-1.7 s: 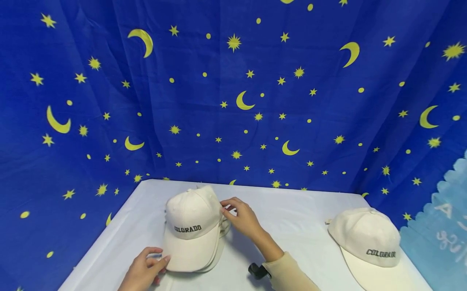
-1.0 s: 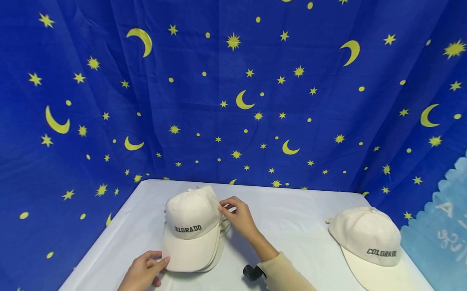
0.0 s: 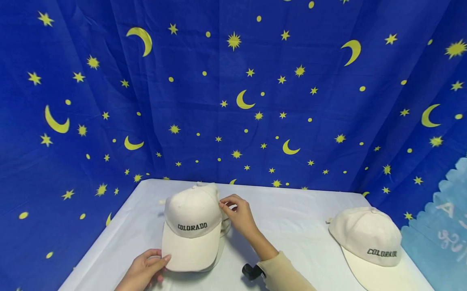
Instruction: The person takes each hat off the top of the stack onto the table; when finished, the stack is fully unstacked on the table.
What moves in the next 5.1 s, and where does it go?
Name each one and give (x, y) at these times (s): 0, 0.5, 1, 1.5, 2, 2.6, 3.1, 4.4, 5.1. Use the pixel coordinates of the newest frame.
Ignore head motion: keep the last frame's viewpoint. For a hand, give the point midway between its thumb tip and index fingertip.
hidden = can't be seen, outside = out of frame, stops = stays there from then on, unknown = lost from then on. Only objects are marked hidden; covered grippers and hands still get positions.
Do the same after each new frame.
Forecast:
white Colorado baseball cap: (192, 226) (191, 224) (193, 220) (195, 217) (202, 215) (214, 215) (224, 215) (247, 219) (260, 221)
left hand: (165, 256) (164, 253) (169, 251) (171, 248) (177, 248) (190, 248) (201, 248) (224, 251) (235, 253)
right hand: (217, 203) (217, 201) (220, 195) (223, 191) (230, 188) (242, 188) (253, 188) (274, 195) (288, 200)

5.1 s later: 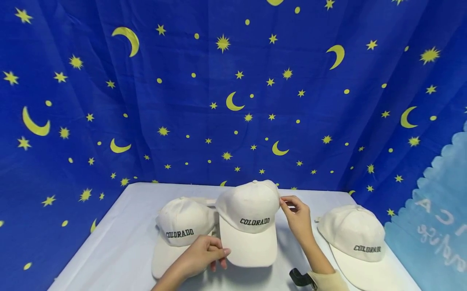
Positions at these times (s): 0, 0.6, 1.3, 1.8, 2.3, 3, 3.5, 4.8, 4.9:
white Colorado baseball cap: (250, 222) (259, 225) (266, 225) (273, 225) (280, 227) (287, 228) (290, 230) (294, 232) (294, 232)
left hand: (226, 254) (235, 258) (245, 258) (253, 256) (259, 256) (266, 257) (269, 258) (273, 260) (274, 260)
right hand: (278, 200) (285, 202) (293, 202) (300, 204) (308, 207) (316, 210) (318, 210) (321, 215) (322, 215)

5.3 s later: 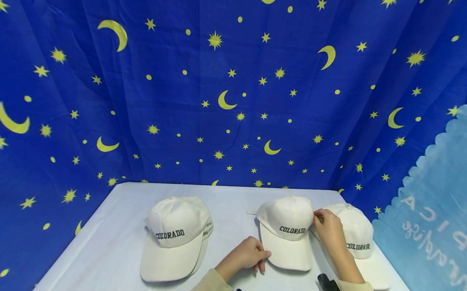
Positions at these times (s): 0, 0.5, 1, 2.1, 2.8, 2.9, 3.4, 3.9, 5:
left hand: (267, 258) (267, 259) (267, 259) (268, 262) (268, 262) (269, 263) (270, 262) (259, 252) (236, 246)
right hand: (313, 216) (313, 216) (313, 217) (313, 218) (313, 218) (313, 218) (314, 212) (309, 203) (285, 199)

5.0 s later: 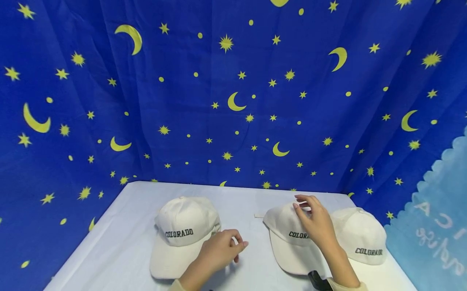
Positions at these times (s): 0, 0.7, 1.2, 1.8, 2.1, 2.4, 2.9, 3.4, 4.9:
left hand: (245, 247) (227, 249) (210, 249) (187, 258) (178, 257) (171, 257) (162, 256) (158, 257) (154, 264)
right hand: (293, 201) (274, 203) (260, 205) (243, 205) (239, 207) (233, 206) (226, 206) (220, 205) (212, 214)

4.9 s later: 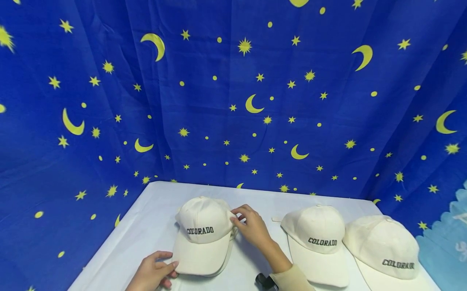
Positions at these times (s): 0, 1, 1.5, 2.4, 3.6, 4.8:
white Colorado baseball cap: (203, 233) (202, 232) (202, 231) (201, 229) (211, 225) (235, 221)
left hand: (173, 261) (173, 260) (172, 257) (175, 260) (186, 257) (208, 253)
right hand: (229, 216) (229, 214) (229, 212) (229, 209) (242, 200) (265, 198)

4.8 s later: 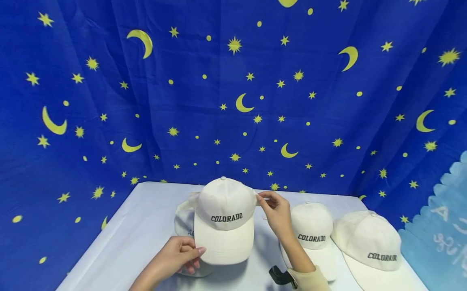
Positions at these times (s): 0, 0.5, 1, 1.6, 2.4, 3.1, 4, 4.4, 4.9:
white Colorado baseball cap: (225, 220) (233, 219) (239, 219) (244, 222) (250, 224) (252, 226) (253, 230) stops
left hand: (199, 253) (207, 251) (213, 250) (220, 252) (226, 253) (228, 254) (230, 258) stops
right hand: (256, 197) (263, 197) (268, 198) (274, 200) (280, 205) (281, 207) (281, 211) (280, 213) (280, 215)

